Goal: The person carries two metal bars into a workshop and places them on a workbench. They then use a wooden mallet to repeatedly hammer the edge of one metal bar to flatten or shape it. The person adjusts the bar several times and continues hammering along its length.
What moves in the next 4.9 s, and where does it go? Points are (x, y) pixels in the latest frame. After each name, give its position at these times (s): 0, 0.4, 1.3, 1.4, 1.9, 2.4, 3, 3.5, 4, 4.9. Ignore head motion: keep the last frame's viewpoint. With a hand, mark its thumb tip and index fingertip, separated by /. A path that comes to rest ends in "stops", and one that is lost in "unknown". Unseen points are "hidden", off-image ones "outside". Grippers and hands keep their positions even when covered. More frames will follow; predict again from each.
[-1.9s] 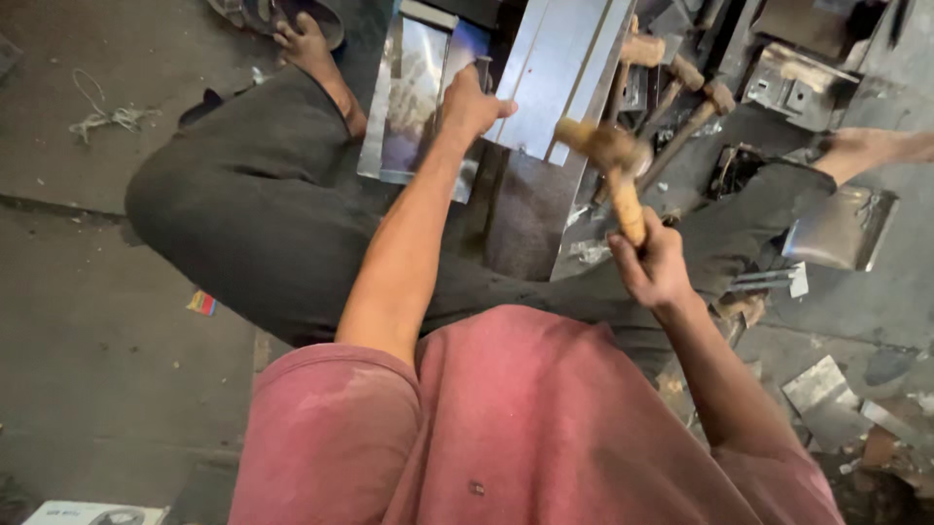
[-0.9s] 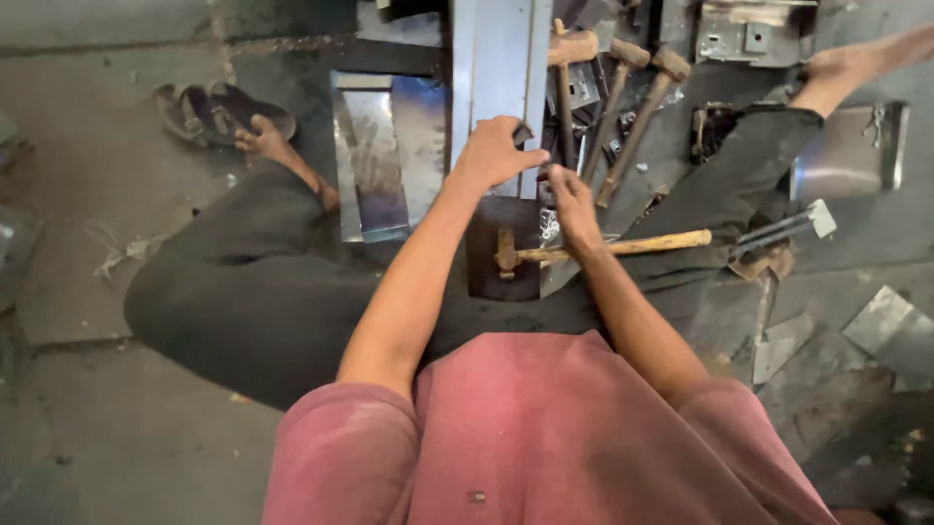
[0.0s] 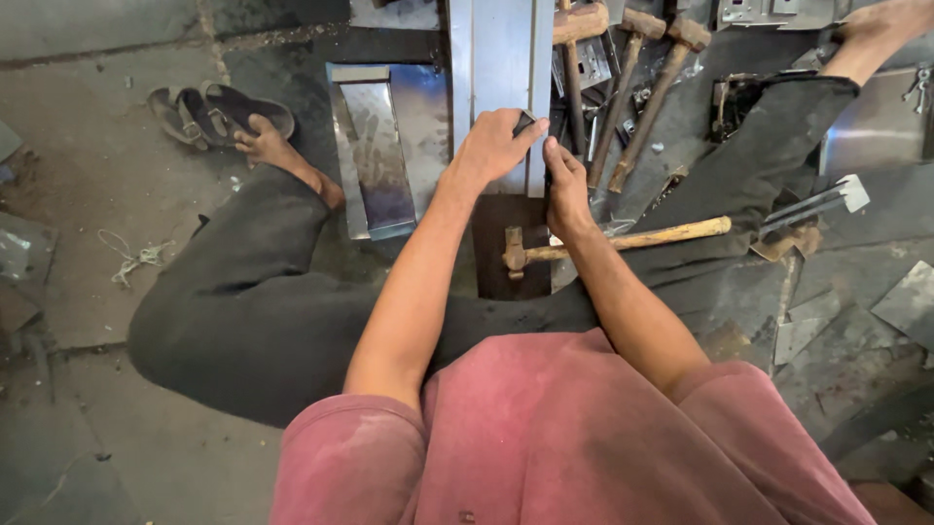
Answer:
hammer with yellow wooden handle: (619, 242) (619, 242) (619, 242) (619, 242) (619, 242) (619, 242) (619, 242) (619, 242) (606, 227) (564, 123)
long sheet-metal channel: (501, 80) (500, 67) outside outside outside hidden hidden hidden hidden hidden
long sheet-metal channel: hidden hidden (435, 38) (439, 37) (284, 8) hidden hidden hidden hidden hidden
small dark steel block: (524, 124) (525, 120) (395, 164) (398, 167) (337, 146) outside outside outside (487, 13) hidden
left hand: (547, 122)/(518, 130) (555, 127)/(521, 137) (417, 149)/(416, 163) (418, 152)/(420, 166) (339, 107)/(356, 121) outside outside outside (515, 4)/(477, 13) (462, 29)/outside
right hand: (554, 139)/(533, 145) (552, 137)/(532, 133) (629, 117)/(644, 97) (635, 122)/(650, 103) (595, 61)/(604, 24) unknown

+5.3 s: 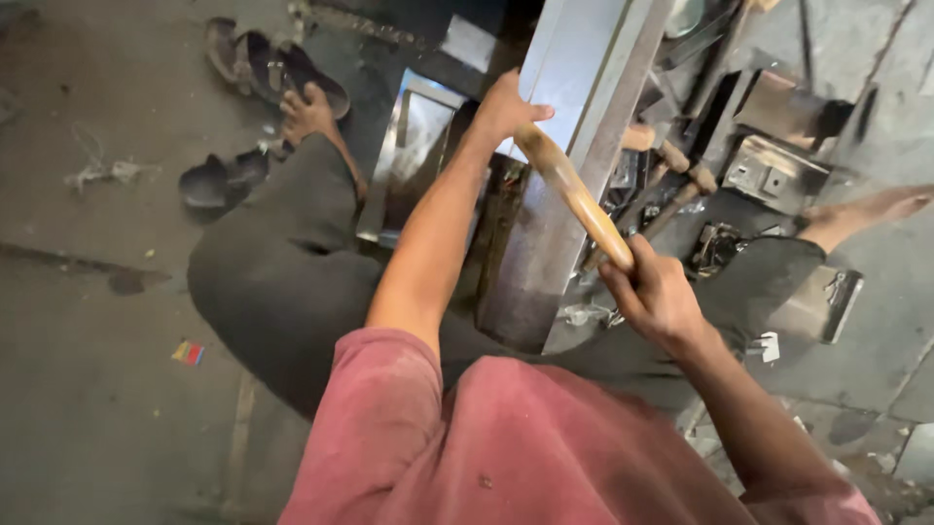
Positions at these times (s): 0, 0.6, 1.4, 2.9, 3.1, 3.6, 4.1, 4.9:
hammer with yellow wooden handle: (591, 216) (595, 219) (617, 232) (636, 235) (616, 232) (619, 226) (620, 245) (623, 291)
long sheet-metal channel: (584, 76) (589, 67) (569, 92) (571, 103) (578, 102) (573, 86) (585, 108) (549, 160)
left hand: (553, 110)/(542, 83) (559, 109)/(537, 75) (528, 139)/(526, 122) (537, 133)/(532, 110) (540, 123)/(537, 113) (573, 54)/(532, 44) (583, 66)/(550, 41) (462, 105)/(469, 59)
right hand: (603, 266)/(621, 263) (605, 248)/(625, 245) (605, 261)/(608, 269) (622, 270)/(629, 272) (608, 260)/(622, 266) (607, 255)/(614, 258) (618, 278)/(626, 275) (651, 246)/(697, 216)

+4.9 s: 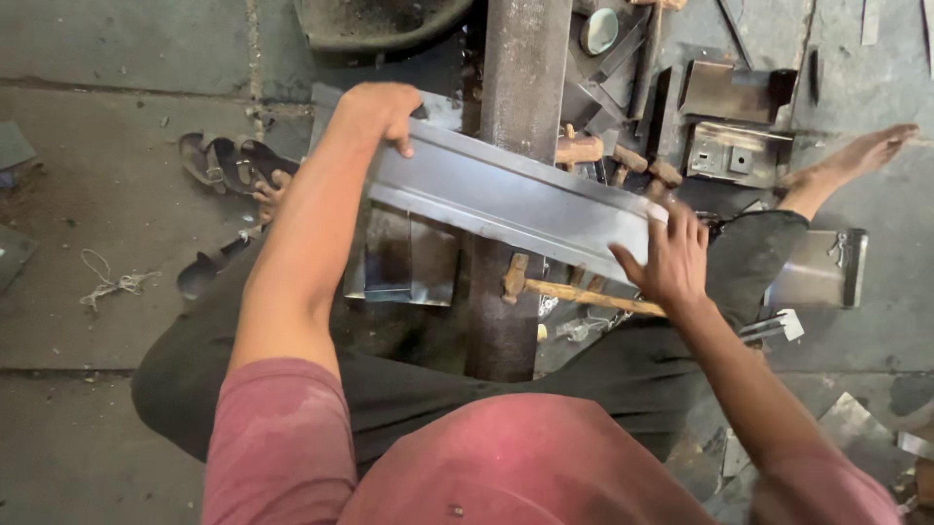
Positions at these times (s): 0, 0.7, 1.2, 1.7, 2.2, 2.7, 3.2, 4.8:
hammer with yellow wooden handle: (591, 296) (591, 296) (571, 271) (533, 259) (554, 236) (582, 257) (615, 256) (542, 343)
long sheet-metal channel: (496, 190) (517, 111) (521, 115) (522, 112) (515, 130) (520, 130) (521, 134) (552, 100)
left hand: (406, 160)/(404, 118) (492, 139)/(450, 123) (486, 161)/(476, 144) (493, 157)/(486, 138) (498, 146)/(460, 121) (489, 161)/(450, 136) (486, 171)/(446, 146) (414, 180)/(405, 166)
right hand: (615, 248)/(650, 210) (544, 197)/(570, 195) (584, 302)/(596, 296) (553, 290)/(566, 281) (565, 271)/(581, 266) (583, 301)/(595, 303) (596, 275)/(602, 276) (560, 181)/(580, 147)

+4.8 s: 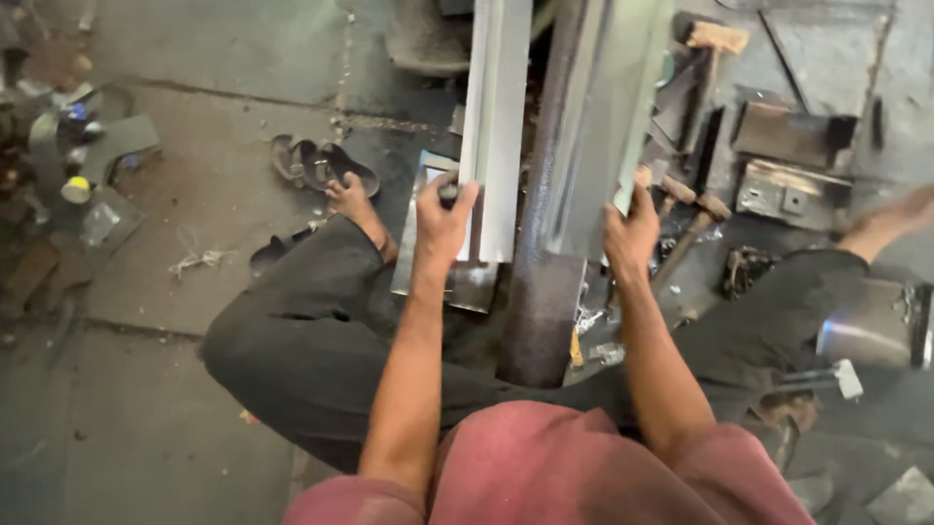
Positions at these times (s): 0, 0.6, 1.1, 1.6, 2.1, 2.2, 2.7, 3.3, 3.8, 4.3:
left hand: (472, 185)/(465, 174) outside (544, 250)/(533, 210) (329, 309)/(303, 278) (568, 109)/(519, 98) (572, 51)/(543, 59) (569, 78)/(558, 99) (563, 116)/(558, 146) (550, 113)/(541, 140) (538, 81)/(532, 115)
right hand: (607, 198)/(629, 170) (606, 33)/(595, 40) (635, 260)/(628, 266) (851, 437)/(844, 432) (705, 97)/(719, 101) (631, 44)/(656, 57) outside outside/(637, 40) outside/(615, 32) (643, 125)/(641, 120)

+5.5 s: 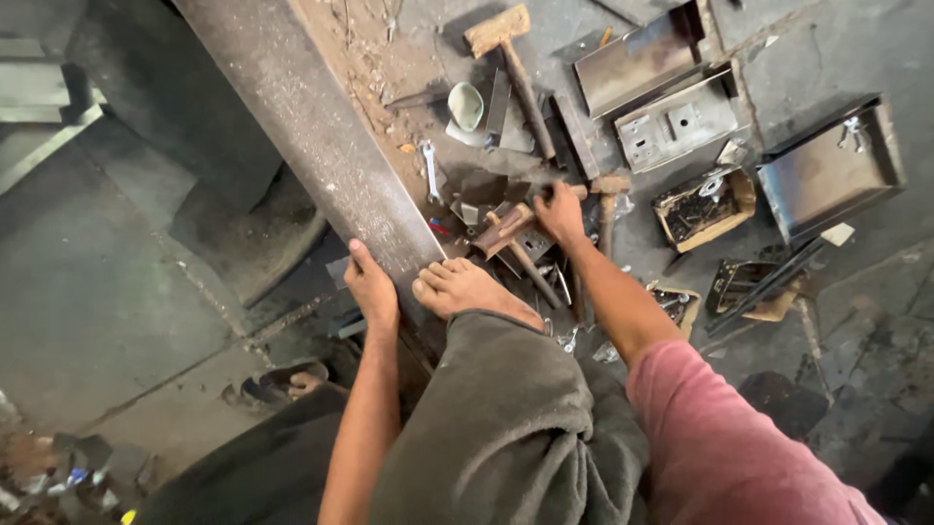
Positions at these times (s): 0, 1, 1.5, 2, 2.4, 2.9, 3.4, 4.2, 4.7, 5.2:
folded metal lock case with holes: (533, 248) (491, 207) (483, 34) (318, 124) (323, 125) (363, 116) (354, 136) (341, 170) (365, 188) (372, 192)
small stepped metal latch plate: (340, 271) (317, 197) (298, 209) (370, 138) (373, 116) hidden hidden (350, 142) (381, 165) (384, 175)
short reddish wooden mallet: (505, 232) (505, 232) (489, 148) (472, 148) (461, 147) stops
left hand: (354, 244)/(371, 242) (347, 207)/(303, 179) (329, 214)/(286, 180) (366, 160)/(313, 113) (355, 123)/(334, 100) (342, 105)/(320, 92) (276, 96)/(265, 96) (319, 168)/(265, 157) (337, 184)/(310, 171) (344, 191)/(318, 180)
right hand: (532, 189)/(545, 181) (529, 230)/(532, 212) (562, 78)/(558, 68) (399, 152)/(405, 135) (376, 103)/(383, 106) (374, 59)/(393, 66) (248, 107)/(270, 111) (370, 129)/(379, 133) (410, 151)/(413, 148) (408, 158)/(410, 154)

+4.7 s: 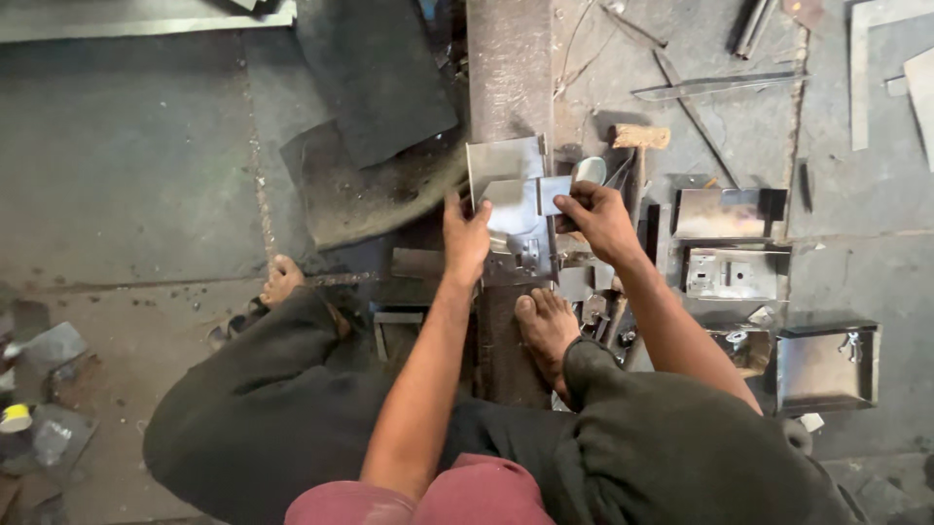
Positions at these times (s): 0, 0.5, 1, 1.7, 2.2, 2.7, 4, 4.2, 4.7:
folded metal lock case with holes: (511, 211) (512, 217) (513, 220) (513, 217) (501, 199) (489, 192) (518, 150) (514, 152) (501, 146)
small stepped metal latch plate: (528, 200) (527, 208) (527, 211) (529, 208) (520, 186) (501, 177) (535, 142) (529, 142) (520, 132)
left hand: (490, 196)/(465, 173) (490, 205)/(465, 184) (490, 204)/(476, 186) (502, 214)/(486, 189) (493, 198)/(473, 174) (481, 186)/(460, 161) (511, 148)/(496, 119) (507, 149)/(491, 123) (496, 144)/(477, 122)
right hand: (559, 201)/(556, 199) (557, 206)/(554, 203) (559, 210)/(557, 207) (559, 209)/(557, 210) (625, 184)/(629, 184) (584, 189)/(586, 170) (573, 177)/(572, 169) (579, 166)/(579, 160) (588, 160)/(590, 158)

